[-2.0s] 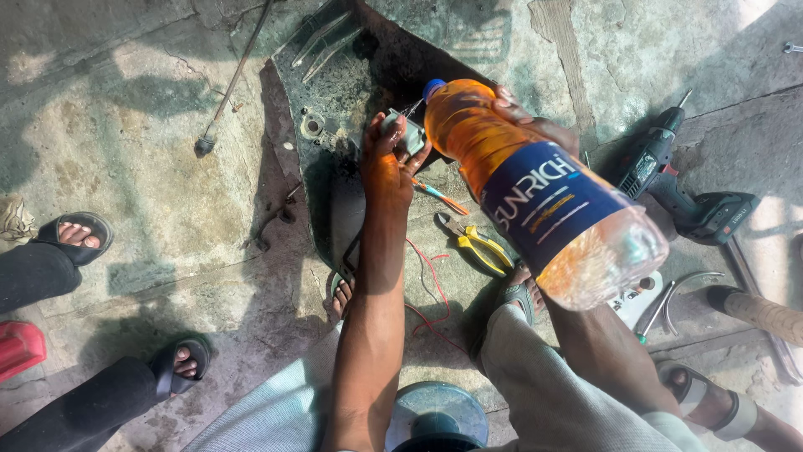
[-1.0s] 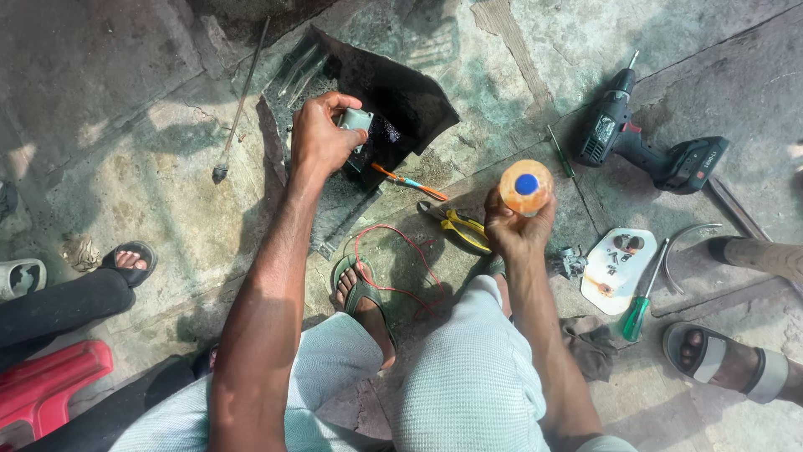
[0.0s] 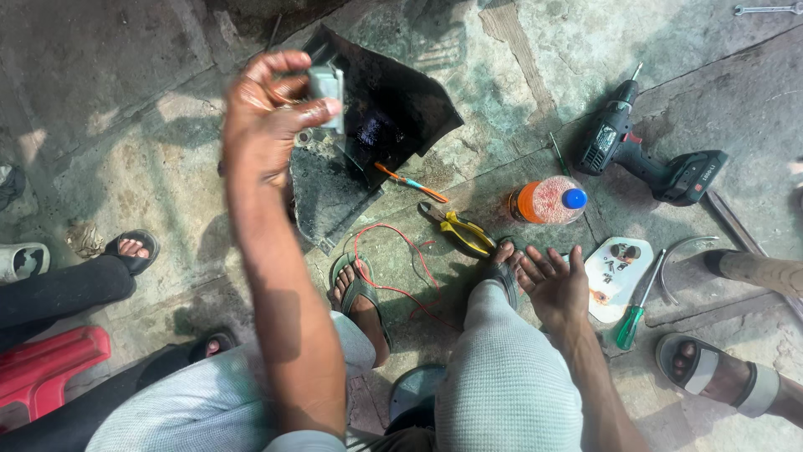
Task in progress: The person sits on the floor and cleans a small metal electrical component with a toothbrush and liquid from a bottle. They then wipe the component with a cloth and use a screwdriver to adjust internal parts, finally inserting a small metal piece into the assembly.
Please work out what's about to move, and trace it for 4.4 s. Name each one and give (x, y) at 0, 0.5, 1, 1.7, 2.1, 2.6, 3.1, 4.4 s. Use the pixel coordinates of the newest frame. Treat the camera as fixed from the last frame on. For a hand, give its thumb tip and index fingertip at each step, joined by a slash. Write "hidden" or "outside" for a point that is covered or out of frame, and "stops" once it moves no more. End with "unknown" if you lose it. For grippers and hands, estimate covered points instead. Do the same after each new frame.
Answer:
small grey metal carburetor bowl: (326, 98) (355, 112) (373, 153) (406, 311) (446, 281) (474, 259) (492, 182) (560, 138)
brown-grey cloth rag: (590, 356) (590, 356) (590, 356) hidden hidden hidden hidden (637, 351)
left hand: (328, 114)/(304, 74) (358, 128)/(326, 92) (377, 159)/(351, 129) (395, 303)/(379, 227) outside (470, 266)/(473, 219) (497, 190)/(492, 157) (489, 190)/(484, 173)
right hand: (581, 252)/(548, 253) (600, 310)/(592, 302) (581, 347)/(581, 336) (556, 323)/(561, 310) (542, 319)/(548, 305) (573, 354)/(579, 344) (587, 370)/(592, 363) (597, 339)/(618, 337)

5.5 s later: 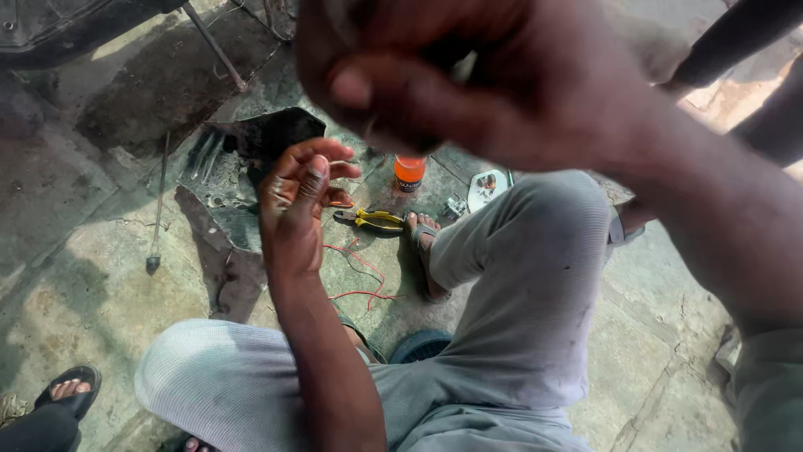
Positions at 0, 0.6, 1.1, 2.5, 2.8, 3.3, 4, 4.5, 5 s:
brown-grey cloth rag: hidden (329, 203) (359, 213) (395, 199) (350, 221) (345, 167) (382, 215) (363, 179) (339, 224)
left hand: (324, 157)/(333, 146) (334, 183)/(354, 168) (363, 206)/(394, 186) (281, 196)/(346, 173) (275, 188)/(359, 191) (287, 198)/(355, 184) (285, 193)/(290, 172) (357, 213)/(343, 182) (324, 189)/(328, 188)

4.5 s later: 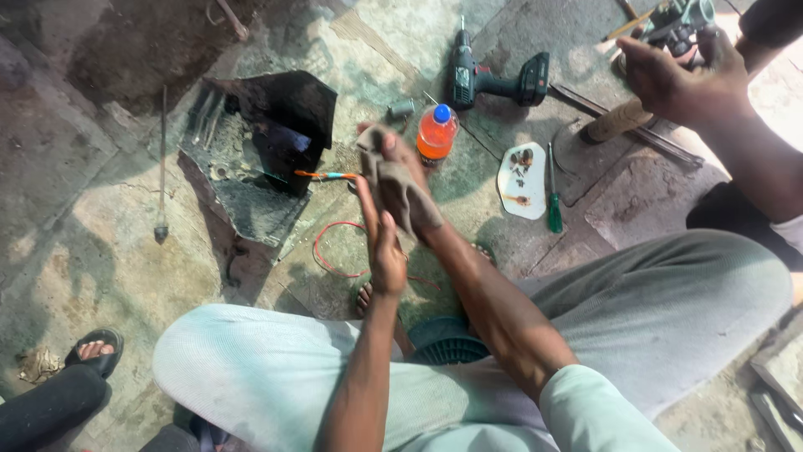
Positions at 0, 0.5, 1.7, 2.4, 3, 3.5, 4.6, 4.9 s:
brown-grey cloth rag: (395, 182) (365, 223) (404, 210) (382, 224) (412, 222) (412, 232) (430, 254) (385, 228)
left hand: (387, 223)/(373, 185) (351, 186)/(356, 183) (408, 205)/(423, 193) (380, 213)/(393, 203) (387, 203)/(402, 210) (405, 228)/(416, 210) (405, 216)/(417, 215) (384, 210)/(377, 210)
right hand: (384, 149)/(368, 135) (484, 181)/(404, 160) (431, 200)/(401, 218) (403, 245)/(393, 221) (403, 221)/(398, 215) (445, 198)/(404, 207) (422, 237)/(429, 204) (477, 167)/(480, 168)

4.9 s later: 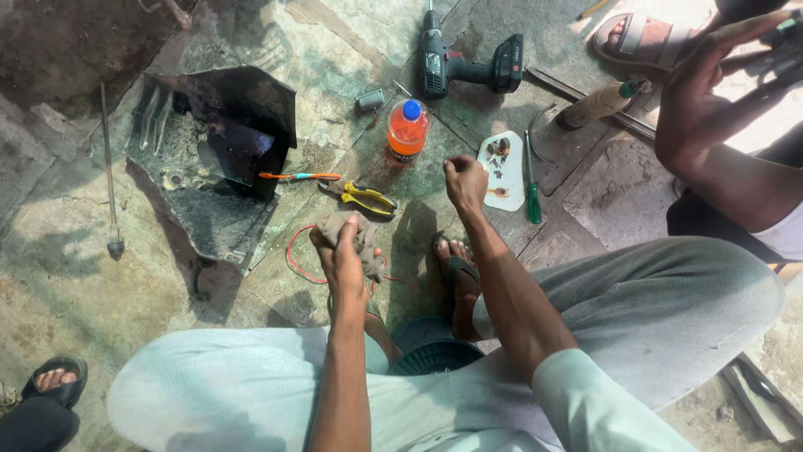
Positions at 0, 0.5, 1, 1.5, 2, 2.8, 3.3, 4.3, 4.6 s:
brown-grey cloth rag: (351, 241) (362, 251) (405, 222) (390, 222) (301, 231) (340, 229) (392, 228) (409, 251) (411, 251)
small thin green screwdriver: (403, 90) (407, 64) (427, 158) (382, 277) (359, 239) (362, 246) (366, 237) (374, 220) (374, 220)
left hand: (348, 222)/(341, 221) (362, 224)/(364, 222) (391, 197)/(401, 197) (386, 209)/(392, 219) (287, 223)/(297, 222) (325, 216)/(331, 214) (382, 217)/(391, 208) (415, 232)/(395, 217) (413, 226)/(398, 216)
right hand: (446, 161)/(449, 162) (417, 121)/(422, 116) (433, 192)/(437, 192) (406, 257)/(411, 253) (375, 248)/(384, 250) (370, 229)/(390, 221) (391, 232)/(390, 203) (495, 176)/(495, 175) (505, 172)/(508, 174)

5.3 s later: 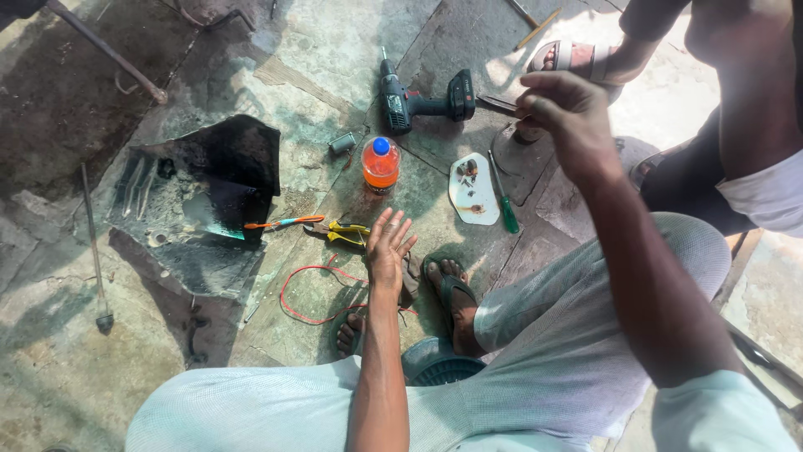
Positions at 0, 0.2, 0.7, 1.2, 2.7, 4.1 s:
silver metal carburetor body: hidden hidden outside outside (130, 314) (144, 307)
small brass jet: (518, 110) (574, 92) (553, 102) (447, 147) (435, 156) (398, 227)
left hand: (391, 224)/(390, 211) (350, 209)/(383, 191) (385, 136)/(441, 122) (529, 42)/(552, 50) (229, 260)/(258, 223) (214, 299)/(249, 234)
right hand: (529, 101)/(525, 87) (591, 55)/(589, 41) (559, 66)/(569, 42) (464, 155)/(449, 136) (443, 160)/(437, 139) (411, 225)/(398, 210)

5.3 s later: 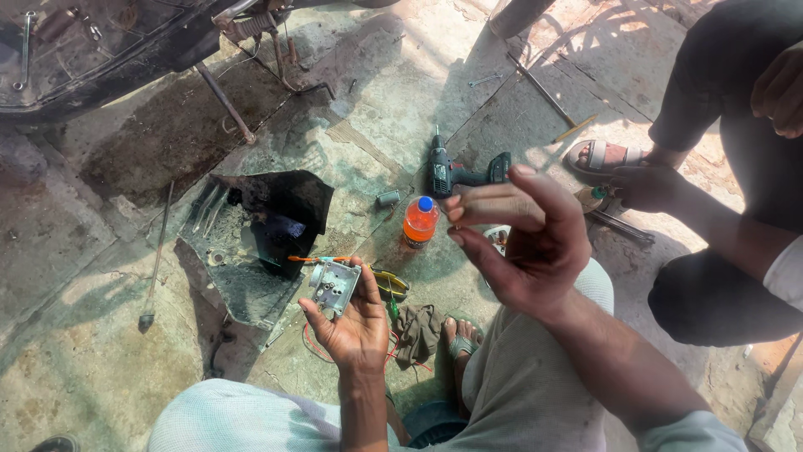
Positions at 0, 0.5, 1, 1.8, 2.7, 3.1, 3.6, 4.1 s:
small thin green screwdriver: (393, 305) (393, 305) (393, 305) (393, 305) (393, 305) (393, 305) (390, 295) (387, 283)
silver metal carburetor body: (333, 286) (332, 286) (325, 290) (341, 297) (346, 294) (325, 298) (315, 304) (316, 295)
small brass jet: (453, 227) (494, 171) (467, 174) (353, 307) (352, 303) hidden hidden hidden
left hand: (303, 301)/(334, 262) (300, 301)/(331, 264) (295, 306)/(327, 265) (309, 331)/(327, 267) (317, 322)/(331, 267) (288, 310)/(315, 275) (273, 312)/(306, 276) (276, 305)/(309, 272)
right hand: (460, 239)/(520, 168) (495, 179)/(605, 123) (467, 187)/(511, 147) (372, 313)/(356, 295) (368, 311)/(351, 276) (391, 274)/(388, 258) (373, 321)/(367, 307) (397, 280)/(395, 272)

